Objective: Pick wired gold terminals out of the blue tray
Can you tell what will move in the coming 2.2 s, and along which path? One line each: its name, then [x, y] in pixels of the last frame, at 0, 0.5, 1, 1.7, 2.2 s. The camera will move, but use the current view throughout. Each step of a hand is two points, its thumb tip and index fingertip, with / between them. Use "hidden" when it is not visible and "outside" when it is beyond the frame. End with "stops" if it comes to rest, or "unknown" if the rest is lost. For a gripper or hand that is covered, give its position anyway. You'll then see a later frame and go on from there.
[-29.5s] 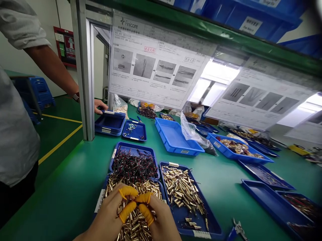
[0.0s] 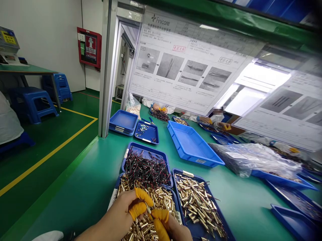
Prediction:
wired gold terminal: [149, 210] [152, 218] [150, 222] [203, 199] hidden
small bunch of wired gold terminals: [134, 204] [134, 214] [135, 211] hidden hidden
left hand: [146, 205]/[151, 206] [148, 219]/[151, 219] [158, 227]/[152, 221] [140, 217]/[147, 213] [143, 215]/[148, 211]

